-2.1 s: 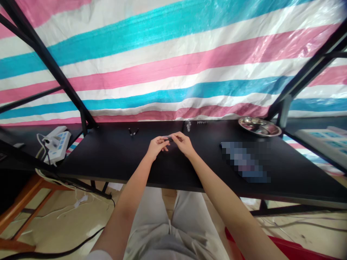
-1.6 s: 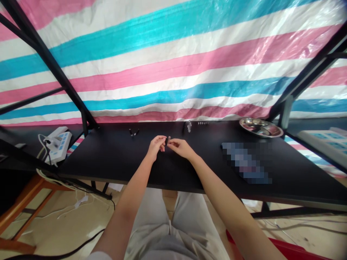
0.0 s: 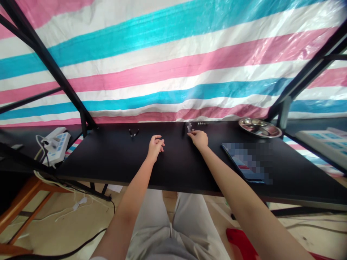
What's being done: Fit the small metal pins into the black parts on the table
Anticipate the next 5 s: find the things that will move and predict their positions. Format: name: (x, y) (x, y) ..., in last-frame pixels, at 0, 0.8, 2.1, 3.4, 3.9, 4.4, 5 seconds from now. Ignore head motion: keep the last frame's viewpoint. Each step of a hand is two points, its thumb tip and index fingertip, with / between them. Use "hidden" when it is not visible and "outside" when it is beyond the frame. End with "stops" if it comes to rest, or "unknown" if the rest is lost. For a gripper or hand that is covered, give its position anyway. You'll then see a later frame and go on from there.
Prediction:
black pen-like barrel: (159, 140) (149, 138) hidden hidden hidden hidden hidden
black pen-like barrel: (137, 132) (137, 132) (164, 136) (169, 141) (165, 140) hidden hidden
small clear cap: (134, 135) (134, 135) (166, 139) (175, 140) (172, 139) (172, 137) (176, 137)
left hand: (163, 140)/(161, 138) (153, 138)/(150, 133) (166, 139)/(162, 138) (169, 138)/(169, 143) (165, 136)/(165, 144) (164, 137)/(158, 146) (168, 140)/(163, 149)
right hand: (188, 134)/(190, 134) (190, 135)/(191, 135) (175, 141)/(173, 142) (178, 139)/(178, 141) (176, 141)/(175, 139) (174, 143)/(172, 142) (175, 139)/(175, 139)

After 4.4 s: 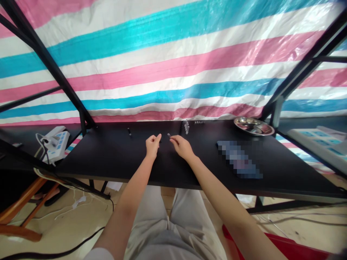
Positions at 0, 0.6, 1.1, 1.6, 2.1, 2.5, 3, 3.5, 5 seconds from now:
black pen-like barrel: (128, 131) (128, 131) (128, 131) (128, 131) (128, 131) (127, 131) (123, 137) (128, 141) (168, 124)
small clear cap: (169, 135) (173, 135) (184, 132) (188, 134) (187, 137) (185, 142) (185, 143) (188, 136) hidden
small clear cap: (130, 134) (130, 134) (130, 134) (130, 134) (130, 134) hidden hidden hidden (176, 123)
left hand: (161, 134)/(156, 144) (165, 138)/(160, 146) (166, 141)/(162, 147) (166, 141)/(162, 148) (145, 135)/(138, 132) (134, 133)/(127, 130) (127, 135)/(127, 137) (132, 137)/(132, 141) (174, 125)/(171, 126)
right hand: (171, 140)/(169, 140) (172, 137)/(172, 137) (180, 134)/(181, 135) (187, 135)/(187, 135) (186, 138)/(188, 136) (193, 141)/(192, 140) (189, 143)/(187, 144) (188, 137)/(188, 136) (177, 118)/(180, 123)

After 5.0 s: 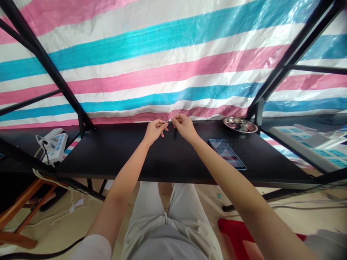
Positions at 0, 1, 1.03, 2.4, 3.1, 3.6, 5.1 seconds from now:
black pen-like barrel: (163, 123) (161, 123) (161, 123) (176, 132) (177, 128) (162, 131) (159, 134)
small clear cap: (170, 121) (166, 122) (167, 122) (183, 135) (184, 135) (184, 136) (167, 136)
left hand: (169, 123)/(166, 125) (164, 120)/(155, 128) (163, 119)/(154, 128) (178, 138)/(176, 137) (177, 139)/(179, 130) (162, 132)/(160, 132) (158, 138)/(157, 132)
right hand: (171, 118)/(174, 122) (166, 124)/(166, 124) (167, 123)/(166, 124) (182, 138)/(183, 139) (190, 136)/(192, 130) (181, 138)/(184, 138) (170, 138)/(169, 136)

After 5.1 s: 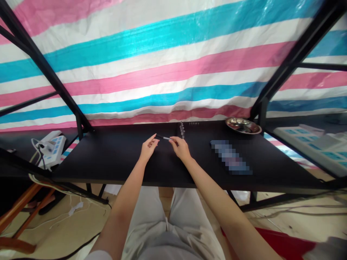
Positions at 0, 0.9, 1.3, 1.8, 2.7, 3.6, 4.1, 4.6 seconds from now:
black pen-like barrel: (159, 136) (158, 144) (158, 144) (158, 144) (158, 140) (127, 136) stops
small clear cap: (167, 139) (168, 139) (168, 139) (167, 140) (162, 140) hidden hidden (129, 139)
left hand: (158, 141)/(156, 134) (161, 143)/(162, 142) (161, 143)/(162, 142) (161, 143)/(162, 142) (163, 143)/(162, 141) (130, 140)/(129, 140) (131, 137)/(127, 133) (173, 143)/(178, 133)
right hand: (170, 141)/(169, 139) (173, 140)/(169, 138) (173, 141)/(168, 138) (172, 142)/(167, 139) (164, 143)/(162, 141) (173, 139)/(170, 139) (192, 134)/(189, 131) (182, 139)/(184, 138)

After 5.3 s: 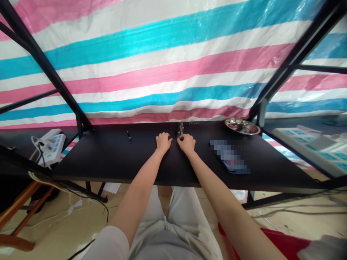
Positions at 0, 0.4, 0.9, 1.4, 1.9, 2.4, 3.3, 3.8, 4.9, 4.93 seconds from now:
black pen-like barrel: hidden (166, 136) (151, 140) (156, 140) (161, 143) (160, 143) (134, 130) (133, 133) stops
small clear cap: (180, 136) (179, 135) (163, 138) (163, 140) (166, 142) (166, 143) (136, 135) stops
left hand: (172, 139)/(170, 137) (167, 137)/(166, 137) (152, 140)/(152, 139) (155, 141)/(156, 140) (162, 147)/(164, 137) (160, 143)/(161, 141) (133, 130)/(134, 129) (132, 132)/(132, 132) (137, 129)/(137, 128) (139, 129)/(139, 128)
right hand: (178, 139)/(179, 140) (178, 139)/(179, 140) (167, 141)/(167, 142) stops

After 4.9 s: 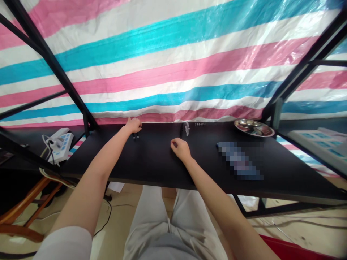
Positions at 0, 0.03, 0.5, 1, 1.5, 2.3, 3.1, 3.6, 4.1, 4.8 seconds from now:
black pen-like barrel: hidden hidden hidden hidden (154, 135) (161, 138) (166, 141) (154, 130) (142, 133) (141, 134)
small clear cap: hidden hidden (187, 131) (187, 131) (187, 133) (175, 136) (172, 140) (156, 135) (142, 136) (142, 136)
left hand: (142, 129)/(142, 128) (143, 129)/(144, 128) (170, 136)/(175, 127) (177, 134)/(177, 134) (156, 136)/(155, 134) (163, 139)/(163, 137) (169, 143)/(167, 140) (156, 132)/(156, 130) (141, 136)/(144, 132) (141, 135)/(143, 132)
right hand: (173, 143)/(171, 144) (173, 143)/(171, 144) (184, 139)/(182, 139) (183, 141)/(185, 135) (181, 140)/(184, 135) (181, 135)/(181, 138) (175, 138)/(175, 141) (173, 140)/(173, 142) stops

